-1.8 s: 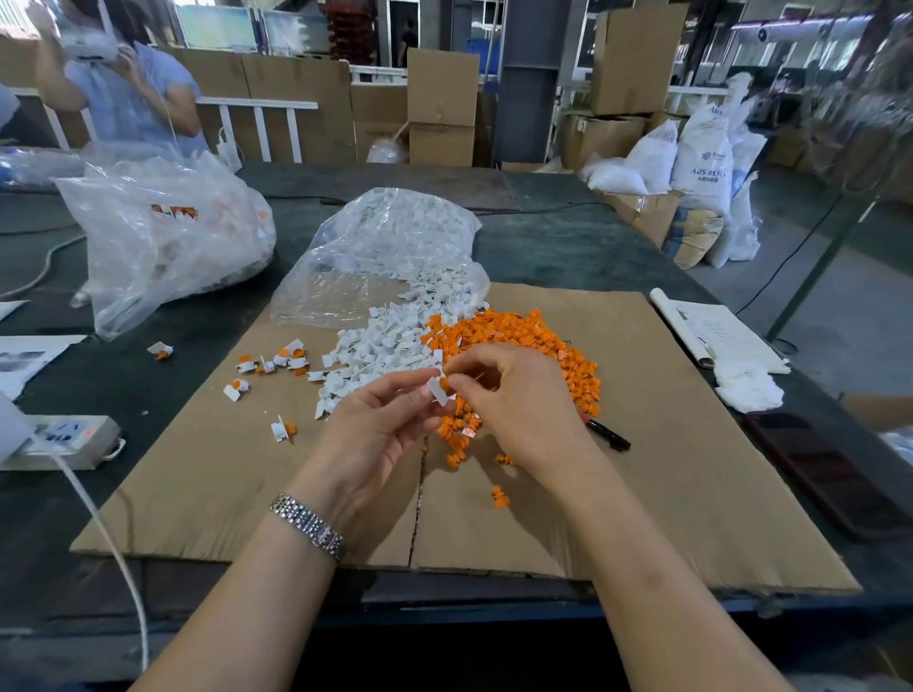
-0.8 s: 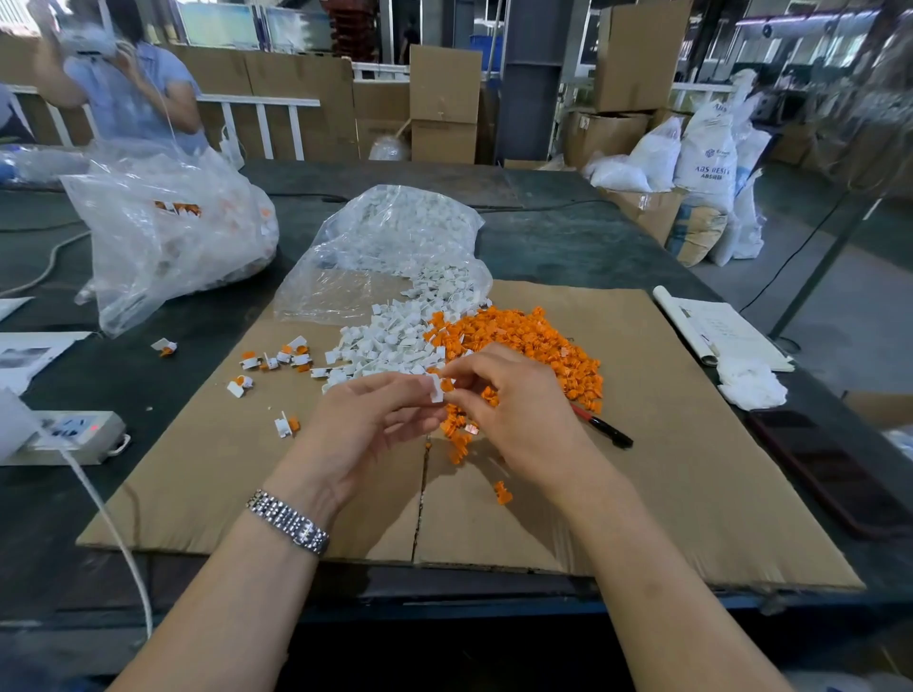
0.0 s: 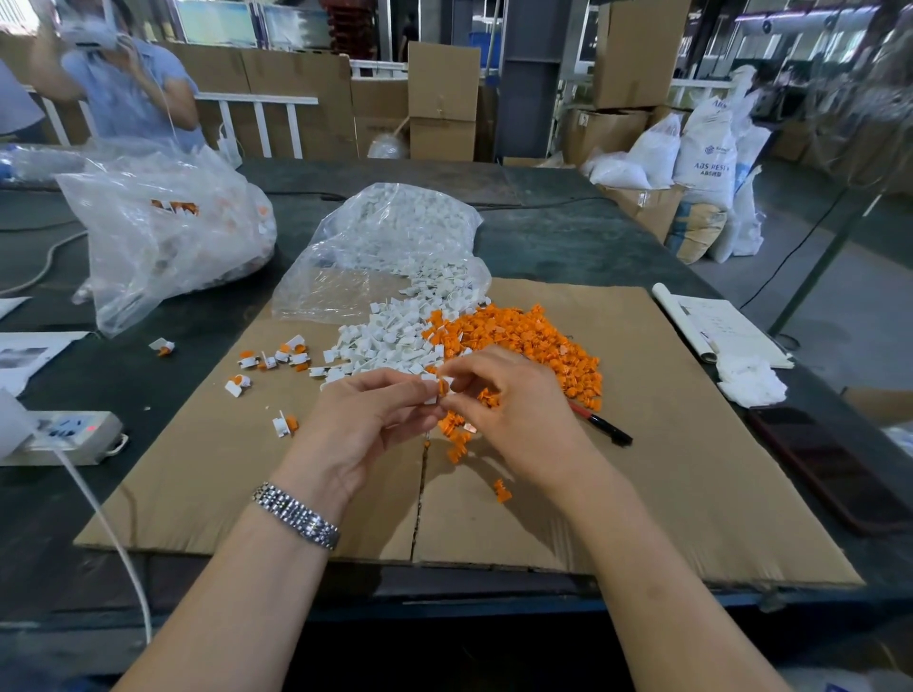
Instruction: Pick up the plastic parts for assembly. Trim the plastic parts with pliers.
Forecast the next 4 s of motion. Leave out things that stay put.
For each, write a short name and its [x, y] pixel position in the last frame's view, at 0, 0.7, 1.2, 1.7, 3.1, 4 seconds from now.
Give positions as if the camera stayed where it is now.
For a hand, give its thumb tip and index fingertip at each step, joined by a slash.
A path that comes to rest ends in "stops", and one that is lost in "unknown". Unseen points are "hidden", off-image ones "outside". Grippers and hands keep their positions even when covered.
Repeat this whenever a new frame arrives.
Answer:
pliers with red and black handles: [578, 410] [540, 388] [448, 402] [442, 407] [562, 403] [562, 403]
white and orange plastic clip: [435, 384] [418, 378] [396, 354] [398, 360] [156, 385] [156, 385]
left hand: [440, 395]/[434, 395] [421, 381]/[419, 382] [400, 356]/[396, 359] [396, 364]/[398, 365] [408, 407]/[400, 398] [405, 399]/[408, 395]
right hand: [444, 399]/[440, 369] [526, 391]/[550, 399] [427, 397]/[435, 430] [420, 400]/[436, 429] [490, 417]/[461, 407] [478, 399]/[472, 386]

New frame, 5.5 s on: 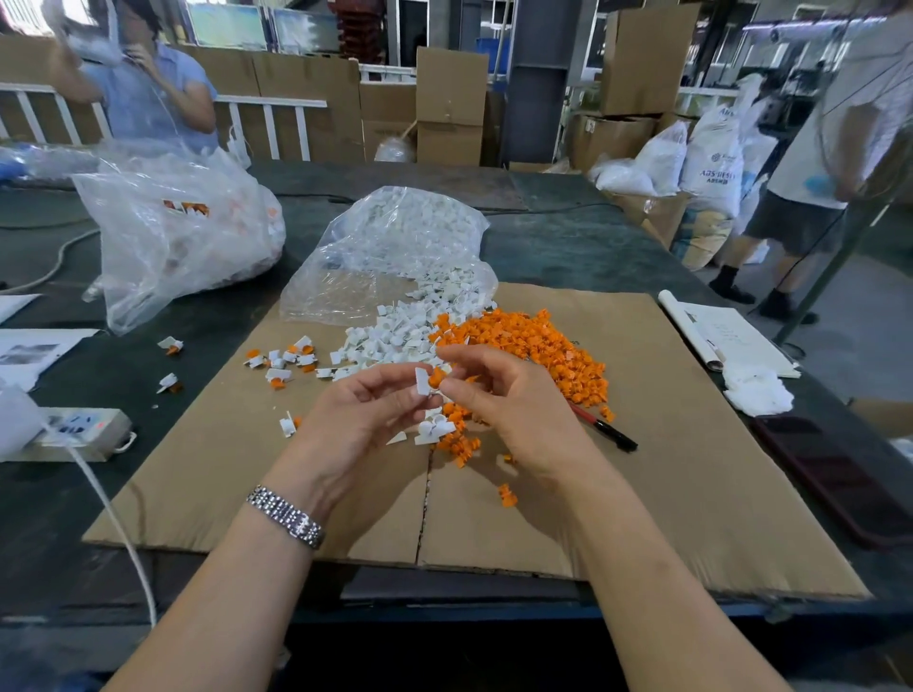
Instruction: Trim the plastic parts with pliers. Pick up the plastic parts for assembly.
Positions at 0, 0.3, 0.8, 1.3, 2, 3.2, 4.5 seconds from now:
pliers with red and black handles: [576, 410] [576, 410] [576, 410] [576, 410] [576, 410] [541, 407] [447, 423]
small white plastic part: [422, 381] [425, 384] [427, 382] [421, 382] [425, 387] [425, 397] [400, 376]
small orange plastic part: [437, 378] [438, 381] [438, 380] [435, 381] [434, 382] [431, 395] [408, 373]
left hand: [422, 393]/[430, 369] [423, 397]/[433, 374] [424, 394]/[432, 373] [418, 395]/[428, 375] [422, 384]/[427, 378] [426, 401]/[421, 399] [401, 375]/[398, 373]
right hand: [443, 381]/[437, 353] [438, 386]/[433, 368] [441, 384]/[437, 366] [441, 389]/[432, 365] [439, 388]/[433, 366] [514, 407]/[549, 382] [421, 417]/[435, 442]

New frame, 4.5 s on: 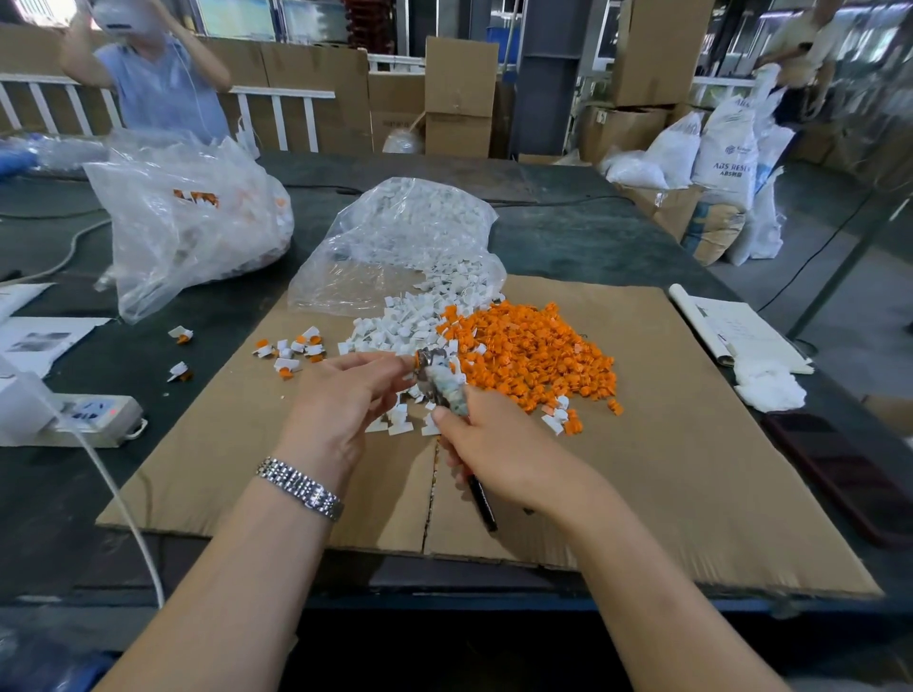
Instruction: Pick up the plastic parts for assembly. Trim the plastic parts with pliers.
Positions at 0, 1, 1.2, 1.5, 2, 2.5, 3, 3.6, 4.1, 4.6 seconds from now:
pliers with red and black handles: [456, 410] [536, 395] [538, 395] [596, 423] [596, 423] [596, 423] [596, 423] [596, 423] [596, 423] [540, 406]
small white plastic part: [409, 364] [362, 372] [290, 363] [315, 362] stops
small orange plastic part: [417, 362] [372, 370] [302, 361] hidden hidden hidden hidden hidden hidden hidden
small orange plastic part: hidden hidden hidden hidden [486, 396] [449, 368] [442, 368] [448, 377] [446, 385] [436, 386]
left hand: [409, 364]/[406, 362] [358, 370]/[361, 369] [285, 364]/[279, 354] [401, 392]/[406, 383] [429, 393]/[436, 381] [434, 388]/[444, 369] [429, 383]/[442, 365] [438, 383]/[440, 373] [440, 396]/[433, 391] [433, 395]/[427, 389]
right hand: [430, 406]/[443, 430] [514, 398]/[546, 386] [508, 401]/[551, 379] [479, 423]/[477, 403] [495, 395]/[484, 387] [463, 363]/[461, 366] [441, 376]/[446, 362] [450, 386]/[448, 362] [446, 394]/[444, 368] [519, 418]/[556, 402]

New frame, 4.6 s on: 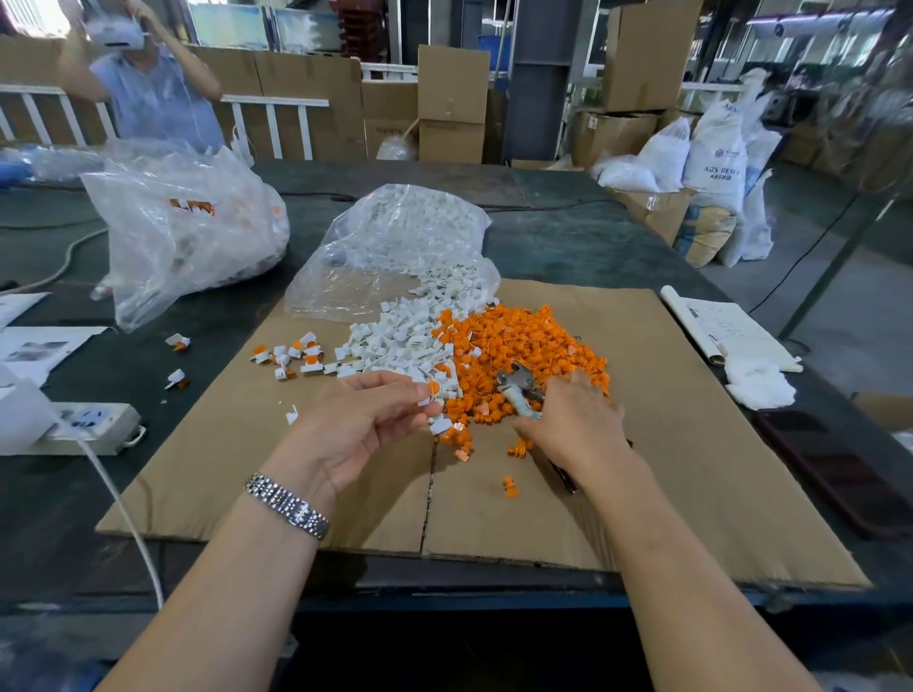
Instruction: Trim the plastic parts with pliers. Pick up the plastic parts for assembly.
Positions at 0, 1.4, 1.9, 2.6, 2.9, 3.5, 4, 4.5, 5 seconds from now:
pliers with red and black handles: [535, 407] [445, 414] [528, 396] [573, 403] stops
small white plastic part: [424, 391] [401, 375] [323, 370] hidden hidden hidden hidden hidden hidden
small orange plastic part: [432, 388] [408, 372] [332, 374] hidden hidden hidden hidden hidden hidden
small white plastic part: hidden hidden hidden hidden [441, 417] [442, 403] [441, 392] [429, 383] [431, 379]
small orange plastic part: hidden hidden hidden hidden [475, 409] [448, 393] [448, 388] [443, 380] [445, 379]
left hand: [429, 397]/[423, 391] [407, 377]/[403, 377] [319, 381]/[323, 378] [448, 415]/[444, 407] [440, 404]/[440, 404] [428, 405]/[453, 380] [440, 402]/[446, 391] [429, 393]/[438, 376] [433, 387]/[441, 372]
right hand: [514, 419]/[551, 403] [410, 400]/[443, 439] [511, 399]/[540, 391] [448, 445]/[477, 432] [474, 411]/[480, 402] [453, 398]/[444, 391] [456, 385]/[444, 382] [445, 396]/[438, 369] [444, 390]/[444, 370]

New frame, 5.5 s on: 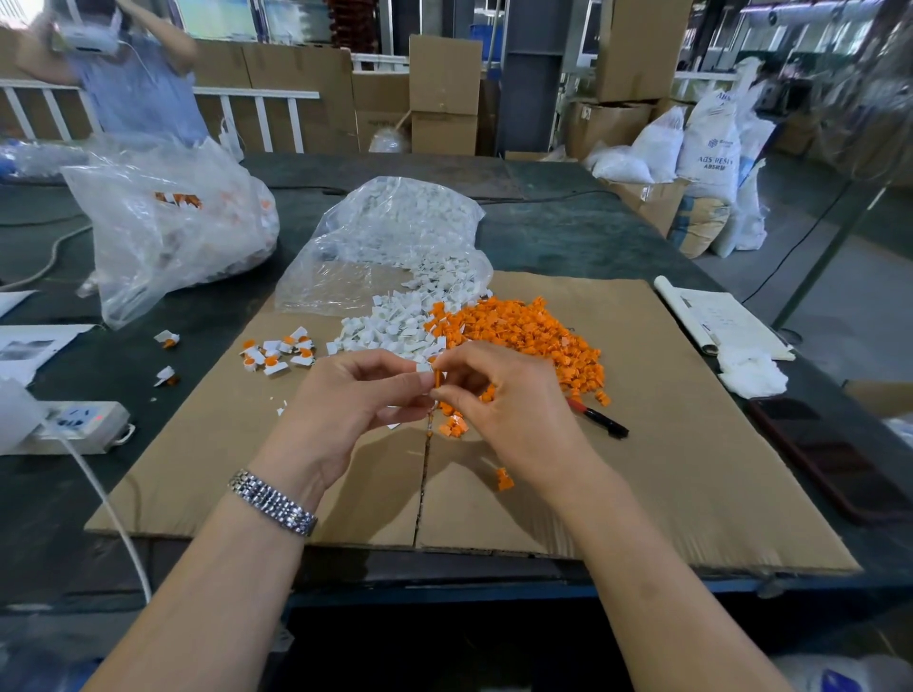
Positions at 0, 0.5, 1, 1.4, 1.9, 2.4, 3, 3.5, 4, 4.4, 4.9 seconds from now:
pliers with red and black handles: [576, 407] [533, 400] [486, 379] [439, 398] [434, 403] [539, 384] [549, 387] stops
small white plastic part: [425, 372] [417, 375] [402, 346] [387, 348] [391, 359] [256, 357] [261, 376] stops
small orange plastic part: [437, 377] [426, 375] [412, 344] [396, 347] [400, 356] [272, 363] hidden hidden hidden hidden hidden
small white plastic part: hidden hidden hidden hidden hidden hidden hidden [404, 410] [415, 375] [415, 368] [411, 376]
small orange plastic part: hidden hidden hidden hidden hidden hidden hidden [464, 396] [427, 368] [424, 361] [422, 372]
left hand: [434, 383]/[426, 379] [426, 378]/[419, 375] [410, 347]/[401, 345] [394, 347]/[386, 345] [398, 358]/[393, 360] [255, 369]/[248, 354] [403, 404]/[396, 392] [400, 399]/[402, 392] [414, 385]/[430, 368] [415, 373]/[427, 355] [410, 382]/[422, 364]
right hand: [434, 388]/[434, 370] [518, 410]/[558, 398] [471, 386]/[471, 410] [420, 397]/[428, 428] [405, 395]/[433, 433] [522, 386]/[559, 368] [443, 414]/[476, 406] [474, 394]/[464, 396] [437, 361]/[437, 363] [424, 358]/[432, 365] [424, 383]/[416, 358]

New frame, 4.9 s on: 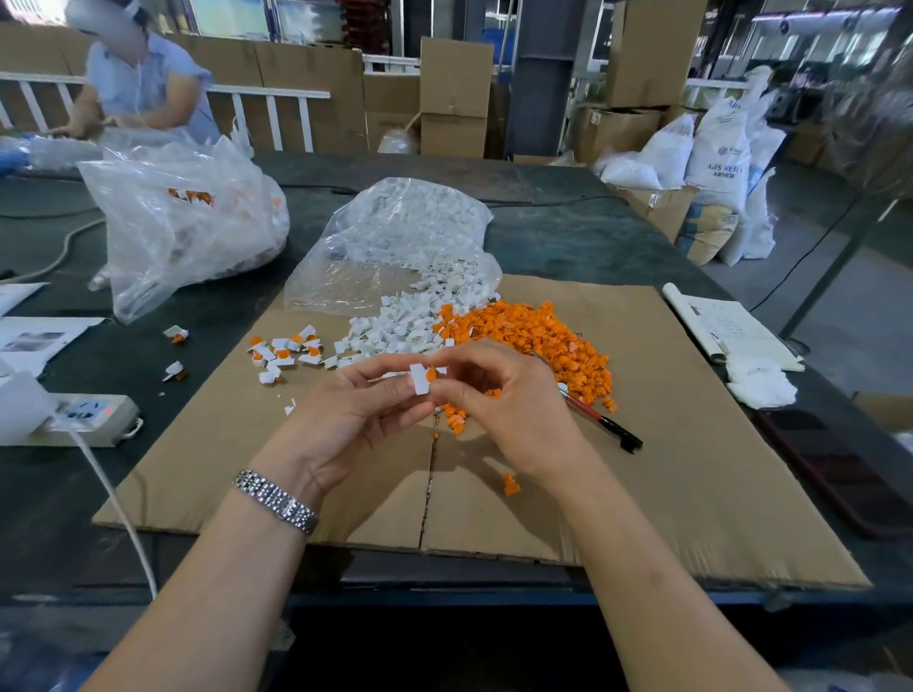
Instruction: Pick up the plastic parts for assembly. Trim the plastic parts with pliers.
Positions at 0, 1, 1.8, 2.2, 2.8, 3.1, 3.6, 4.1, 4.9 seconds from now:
pliers with red and black handles: [568, 399] [568, 399] [530, 367] [449, 402] [444, 407] [494, 392] [539, 396] [555, 396] [555, 396]
small white plastic part: [419, 378] [418, 383] [410, 365] [397, 355] [400, 365] [363, 368] [299, 380] stops
small orange plastic part: [431, 375] [428, 384] [420, 364] [404, 353] [409, 362] [371, 368] hidden hidden hidden
small white plastic part: hidden hidden hidden hidden hidden hidden hidden [367, 400] [416, 380]
left hand: [419, 385]/[431, 366] [421, 397]/[414, 388] [421, 366]/[411, 363] [406, 355]/[396, 355] [403, 367]/[396, 366] [362, 364]/[361, 366] [362, 396]/[363, 401] [370, 396]/[373, 389] [414, 387]/[430, 372]
right hand: [433, 386]/[426, 360] [429, 395]/[425, 372] [513, 374]/[512, 397] [429, 403]/[432, 423] [411, 401]/[432, 435] [466, 390]/[485, 408] [517, 398]/[557, 387] [432, 419]/[462, 406] [437, 369]/[439, 370]

